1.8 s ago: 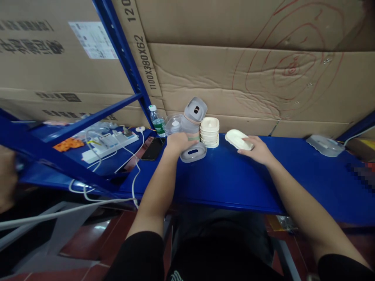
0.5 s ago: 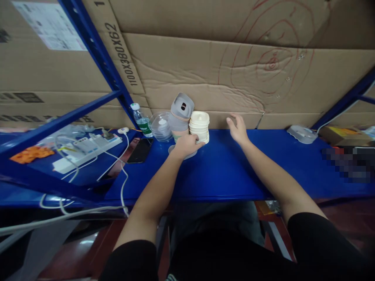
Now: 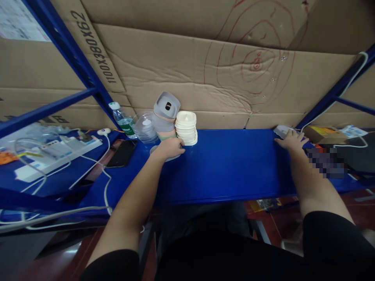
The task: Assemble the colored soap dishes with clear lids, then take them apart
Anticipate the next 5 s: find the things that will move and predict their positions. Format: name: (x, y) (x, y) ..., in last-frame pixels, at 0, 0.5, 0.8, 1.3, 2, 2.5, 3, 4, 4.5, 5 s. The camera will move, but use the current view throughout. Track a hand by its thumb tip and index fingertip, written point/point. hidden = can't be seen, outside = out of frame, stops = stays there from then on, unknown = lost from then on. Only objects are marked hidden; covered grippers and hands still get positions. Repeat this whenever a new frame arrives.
gray slotted soap dish tray: (285, 133) (251, 144) (221, 152) (211, 155) (216, 155) (217, 156) (220, 152) (211, 151) (209, 142) (187, 144)
clear plastic lid: (285, 130) (252, 141) (222, 149) (209, 147) (131, 106) (143, 125) stops
left hand: (183, 151)/(183, 148) (191, 146)/(185, 148) (200, 153)/(196, 149) (199, 143)/(203, 140) (126, 116)/(122, 113) (124, 116)/(134, 122) (128, 117)/(128, 113) (206, 159)/(205, 141) (196, 144)/(195, 137) (173, 135)/(177, 135)
right hand: (274, 136)/(288, 130) (251, 152)/(254, 140) (227, 161)/(222, 146) (217, 146)/(214, 144) (216, 145)/(217, 135) (216, 145)/(216, 138) (221, 159)/(220, 141) (213, 158)/(211, 142) (220, 151)/(217, 138) (217, 146)/(215, 137)

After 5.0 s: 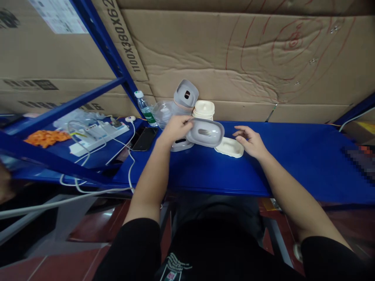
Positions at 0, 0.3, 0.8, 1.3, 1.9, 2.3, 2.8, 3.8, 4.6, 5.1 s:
cream soap dish base: (230, 148) (228, 147) (228, 145) (228, 136) (227, 108) (207, 103) (206, 105) stops
gray slotted soap dish tray: (206, 133) (181, 135) (180, 139) stops
left hand: (191, 124)/(194, 125) (169, 131)/(167, 136) (180, 123)/(171, 131) (220, 144)/(219, 134) (202, 121)/(198, 110) (190, 116)/(187, 109) (192, 117)/(191, 110) (206, 121)/(206, 116) (251, 152)/(248, 145) (239, 139)/(238, 138)
right hand: (235, 138)/(233, 128) (231, 145)/(230, 135) (229, 156)/(227, 139) (228, 149)/(229, 131) (232, 115)/(234, 110) (209, 109)/(211, 100) (203, 112)/(209, 101) (248, 84)/(246, 76) (293, 71)/(272, 69) (242, 122)/(241, 126)

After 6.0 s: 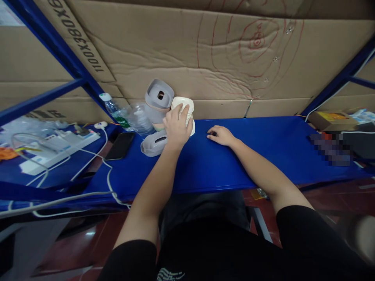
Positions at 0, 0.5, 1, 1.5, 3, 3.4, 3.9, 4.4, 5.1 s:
cream soap dish base: (183, 108) (185, 107) (198, 104) (219, 137) (210, 141) (209, 142) (208, 141) (210, 142) (210, 146)
gray slotted soap dish tray: (155, 143) (155, 143) (155, 143) (155, 143) (155, 143) (144, 143) (146, 140) (201, 122) (208, 137)
left hand: (193, 119)/(190, 107) (190, 119)/(192, 108) (197, 122)/(201, 115) (207, 143)/(212, 140) (202, 139)/(201, 132) (181, 135)/(173, 133) (173, 134)/(175, 130) (209, 128)/(204, 124) (201, 136)/(197, 137)
right hand: (208, 137)/(207, 134) (208, 136)/(207, 134) (219, 114)/(214, 115) (224, 132)/(224, 131) (214, 138)/(216, 134) (215, 139)/(215, 137) (210, 146)/(208, 140) (206, 157)/(209, 122) (211, 150)/(210, 127)

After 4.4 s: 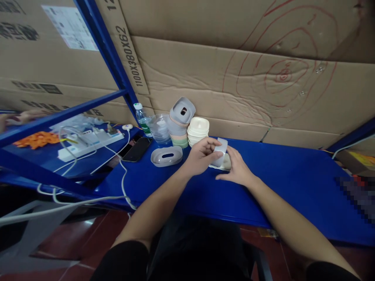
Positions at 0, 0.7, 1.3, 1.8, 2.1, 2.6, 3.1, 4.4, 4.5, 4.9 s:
gray slotted soap dish tray: (219, 151) (220, 159) stops
clear plastic lid: (160, 125) (160, 125) (160, 125) (160, 125) (160, 125) (159, 126) (151, 109) (220, 159) stops
left hand: (224, 154)/(220, 148) (213, 154)/(209, 155) (208, 156)/(199, 155) (172, 126)/(168, 126) (164, 129)/(154, 121) (161, 128)/(156, 125) (138, 133)/(149, 120) (214, 153)/(210, 153) (214, 155)/(210, 158) (214, 154)/(208, 162)
right hand: (215, 179)/(224, 144) (221, 171)/(223, 147) (221, 171)/(223, 150) (221, 171)/(222, 150) (221, 171)/(222, 150) (220, 171)/(222, 150) (222, 167)/(223, 149) (223, 169)/(222, 150) stops

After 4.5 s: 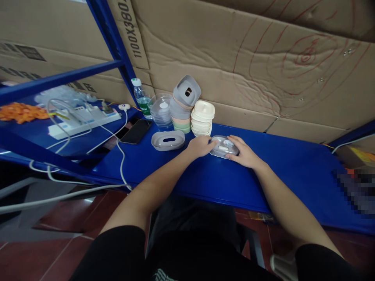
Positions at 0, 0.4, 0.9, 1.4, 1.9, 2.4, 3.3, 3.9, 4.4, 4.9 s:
gray slotted soap dish tray: (224, 148) (224, 147) (225, 149) (249, 140) (288, 147) (294, 148) stops
gray slotted soap dish tray: (168, 140) (168, 140) (168, 140) (168, 140) (168, 140) (173, 143) (227, 145) (237, 134) (243, 133) (242, 136)
clear plastic lid: (224, 145) (224, 144) (225, 145) (249, 137) (288, 145) (294, 145) stops
left hand: (218, 141)/(213, 145) (218, 141)/(211, 149) (217, 139)/(210, 149) (216, 142)/(211, 143) (201, 132)/(191, 138) (200, 144)/(188, 145) (218, 149)/(217, 144) (217, 146)/(218, 136) (209, 130)/(208, 116) (199, 124)/(203, 119)
right hand: (226, 156)/(226, 136) (225, 158)/(227, 134) (223, 162)/(225, 133) (243, 147)/(251, 133) (257, 144)/(265, 138) (260, 134)/(264, 130) (226, 157)/(224, 143) (242, 138)/(240, 138) (251, 129)/(251, 133) (244, 137)/(247, 131)

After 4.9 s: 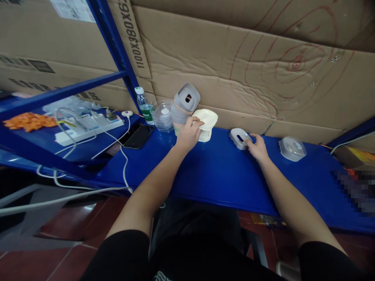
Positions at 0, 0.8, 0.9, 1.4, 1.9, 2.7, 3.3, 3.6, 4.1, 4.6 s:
cream soap dish base: (205, 119) (227, 158) (226, 157) (225, 163) (225, 164) (223, 165) hidden hidden hidden hidden
gray slotted soap dish tray: (241, 139) (240, 138) (239, 138) (224, 153) (224, 154) (222, 155) stops
left hand: (199, 129)/(203, 124) (220, 166)/(217, 157) (219, 164)/(218, 151) (214, 164)/(218, 143) (214, 164)/(217, 141) (214, 166)/(219, 146) (206, 132)/(204, 125) (168, 115)/(161, 108) (165, 117)/(161, 116) (166, 117)/(160, 114)
right hand: (243, 140)/(246, 134) (239, 147)/(242, 142) (238, 148)/(241, 139) (237, 167)/(229, 146) (235, 168)/(227, 148) (232, 169)/(225, 146) (229, 170)/(223, 147) stops

